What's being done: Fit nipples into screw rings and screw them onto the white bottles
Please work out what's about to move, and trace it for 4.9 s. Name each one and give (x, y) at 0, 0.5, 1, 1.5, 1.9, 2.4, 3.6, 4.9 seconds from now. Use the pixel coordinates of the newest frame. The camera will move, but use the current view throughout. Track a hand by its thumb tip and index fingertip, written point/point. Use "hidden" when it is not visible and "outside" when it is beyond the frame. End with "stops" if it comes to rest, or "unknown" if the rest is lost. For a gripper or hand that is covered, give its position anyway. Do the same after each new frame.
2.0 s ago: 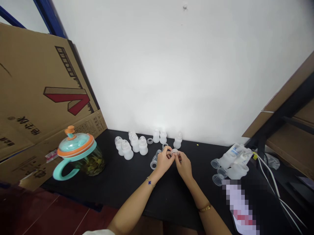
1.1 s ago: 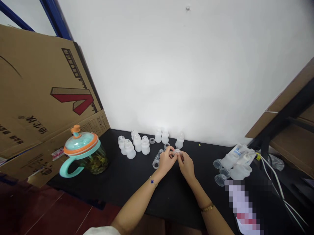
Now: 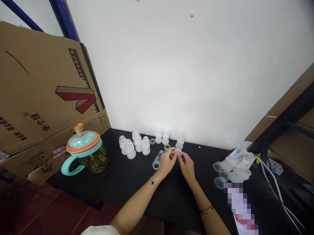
left hand: (176, 154)/(177, 149) (177, 154)/(178, 154) (176, 154)/(177, 155) stops

